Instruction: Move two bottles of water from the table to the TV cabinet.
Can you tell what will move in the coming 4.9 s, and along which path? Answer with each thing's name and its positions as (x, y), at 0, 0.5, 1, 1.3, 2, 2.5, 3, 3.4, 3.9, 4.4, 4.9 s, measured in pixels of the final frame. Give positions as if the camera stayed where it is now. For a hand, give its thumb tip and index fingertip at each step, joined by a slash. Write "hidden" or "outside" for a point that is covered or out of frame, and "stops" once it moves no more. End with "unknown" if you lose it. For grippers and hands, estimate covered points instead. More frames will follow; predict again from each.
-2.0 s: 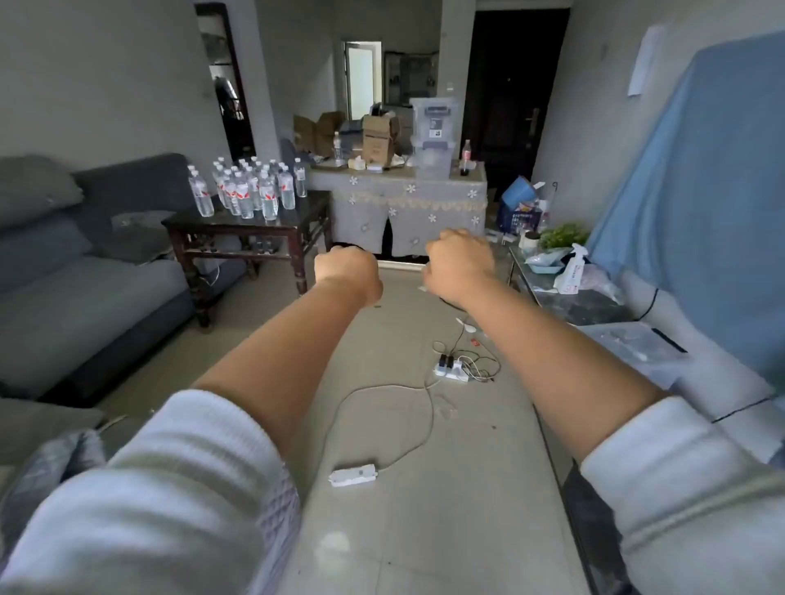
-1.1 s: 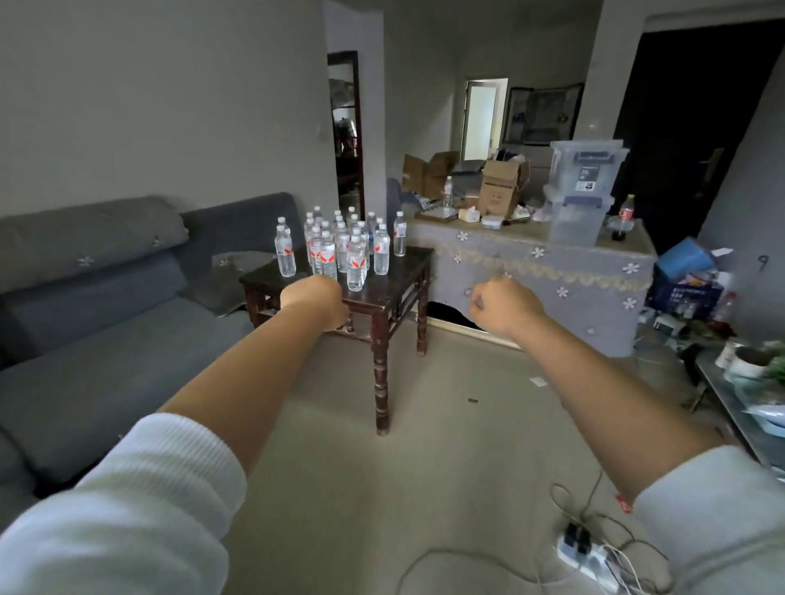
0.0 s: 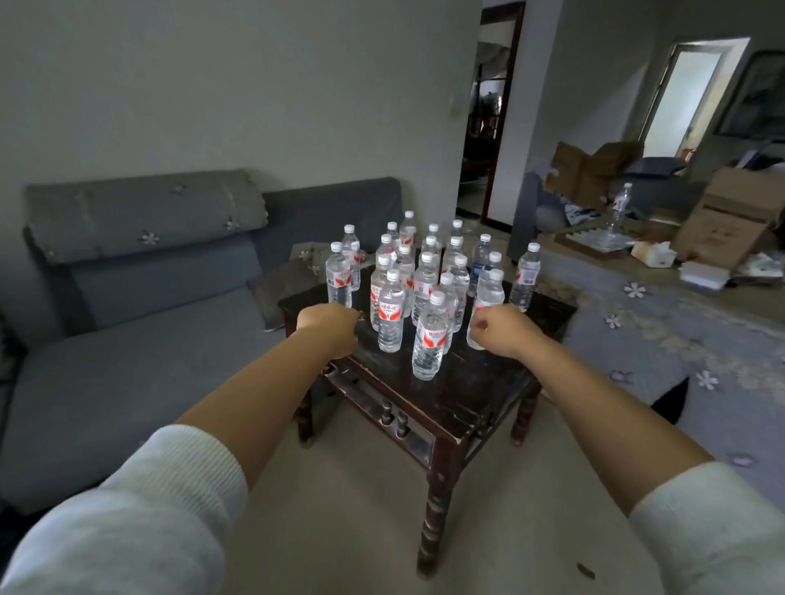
clear water bottle with red label: (390, 313) (390, 313) (390, 307) (391, 308) (416, 340) (495, 532) outside hidden hidden hidden hidden
clear water bottle with red label: (430, 336) (430, 336) (430, 335) (426, 329) (450, 399) outside hidden hidden hidden hidden hidden
left hand: (352, 328)/(347, 319) (384, 282)/(385, 267) (401, 280)/(396, 278) (408, 280)/(402, 280) (440, 321)/(445, 324) (529, 546)/(557, 553) unknown
right hand: (474, 329)/(477, 336) (423, 296)/(425, 283) (424, 299)/(431, 302) (423, 293)/(429, 307) (458, 355)/(472, 363) outside unknown

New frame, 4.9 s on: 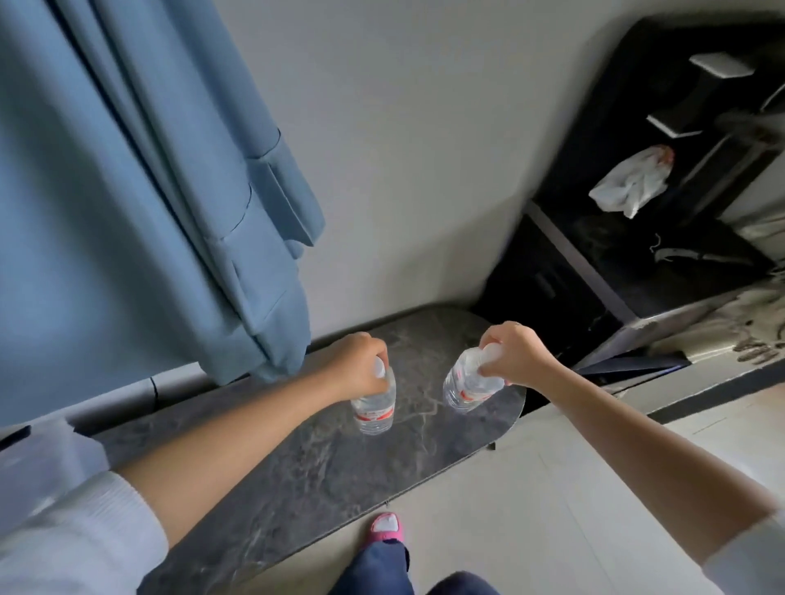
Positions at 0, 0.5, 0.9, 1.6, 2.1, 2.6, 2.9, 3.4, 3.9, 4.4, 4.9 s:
clear water bottle with red label: (374, 400) (431, 293) (432, 279) (433, 277) (433, 273) (432, 276) (433, 276) (436, 271) hidden hidden hidden
clear water bottle with red label: (472, 379) (459, 292) (448, 282) (443, 279) (445, 276) (443, 278) (444, 278) (457, 266) hidden hidden hidden
left hand: (384, 374)/(386, 366) (424, 299)/(423, 295) (427, 290)/(422, 289) (428, 288)/(425, 286) (427, 286)/(418, 278) (416, 284)/(415, 276) (419, 288)/(416, 276) (356, 313)/(346, 315) outside unknown
right hand: (483, 370)/(478, 357) (465, 296)/(460, 294) (444, 284)/(445, 284) (444, 287)/(439, 279) (448, 279)/(440, 276) (445, 278)/(438, 275) (445, 281)/(438, 276) (401, 292)/(391, 296) outside unknown

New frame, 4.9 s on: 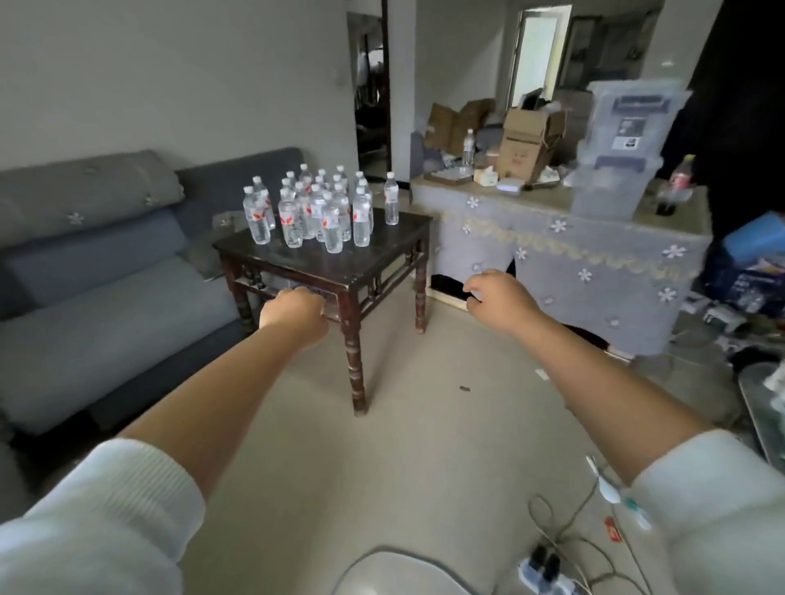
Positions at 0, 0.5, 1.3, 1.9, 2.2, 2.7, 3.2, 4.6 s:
clear water bottle with red label: (256, 216) (256, 216) (256, 216) (256, 216) (252, 217) (255, 220) (262, 222) (321, 366)
clear water bottle with red label: (291, 220) (291, 220) (291, 220) (291, 220) (287, 222) (287, 223) (286, 223) (263, 432)
left hand: (317, 314)/(317, 306) (227, 231)/(226, 233) (202, 174)/(200, 176) (235, 186)/(236, 185) (249, 192)/(250, 190) (253, 194)/(254, 194) (258, 201)/(262, 199) (299, 325)/(311, 332)
right hand: (473, 298)/(465, 291) (341, 221)/(339, 219) (265, 172)/(266, 176) (273, 193)/(278, 188) (275, 195)/(285, 191) (276, 196)/(283, 194) (272, 201)/(279, 199) (251, 358)/(265, 369)

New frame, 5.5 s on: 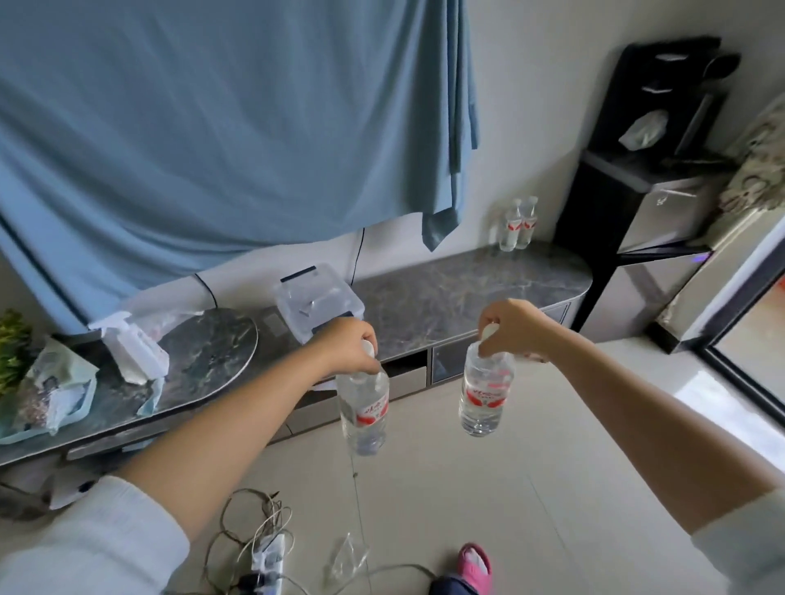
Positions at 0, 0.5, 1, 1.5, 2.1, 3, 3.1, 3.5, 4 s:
clear water bottle with red label: (363, 405) (446, 259) (483, 202) (521, 197) (534, 215) (524, 224) stops
clear water bottle with red label: (486, 386) (526, 258) (543, 214) (562, 195) (551, 205) (534, 224) stops
left hand: (379, 363)/(378, 356) (451, 229)/(452, 227) (494, 176)/(496, 176) (528, 178)/(528, 178) (536, 200)/(533, 203) (529, 213)/(526, 216) stops
right hand: (477, 353)/(476, 341) (529, 231)/(523, 228) (547, 188)/(545, 182) (566, 176)/(562, 177) (553, 195)/(556, 187) (538, 214)/(536, 214) stops

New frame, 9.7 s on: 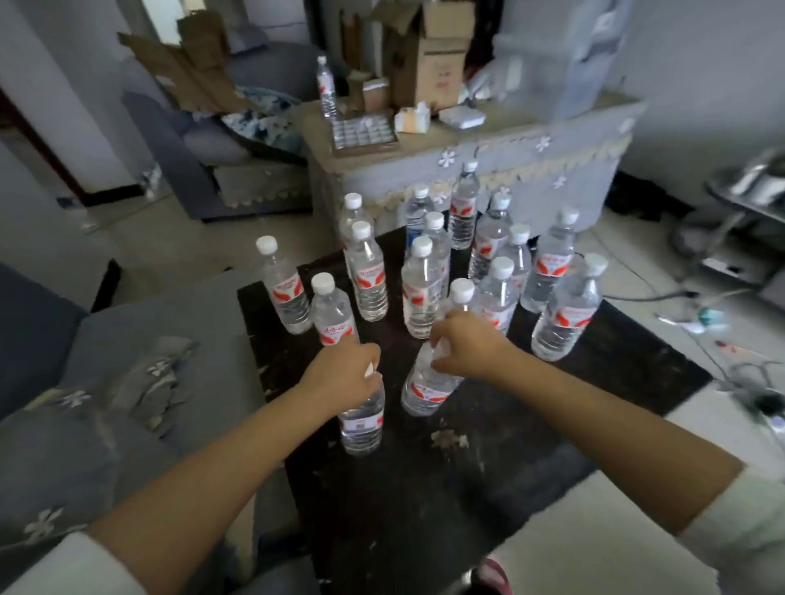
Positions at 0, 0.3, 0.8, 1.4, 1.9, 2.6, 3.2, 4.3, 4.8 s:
clear water bottle with red label: (362, 413) (477, 407) outside outside outside outside outside hidden outside
clear water bottle with red label: (430, 379) (567, 434) outside outside outside outside hidden hidden outside
left hand: (381, 368)/(373, 361) (525, 377)/(516, 360) outside outside outside outside unknown
right hand: (431, 359)/(428, 338) (578, 391)/(578, 371) outside outside outside unknown

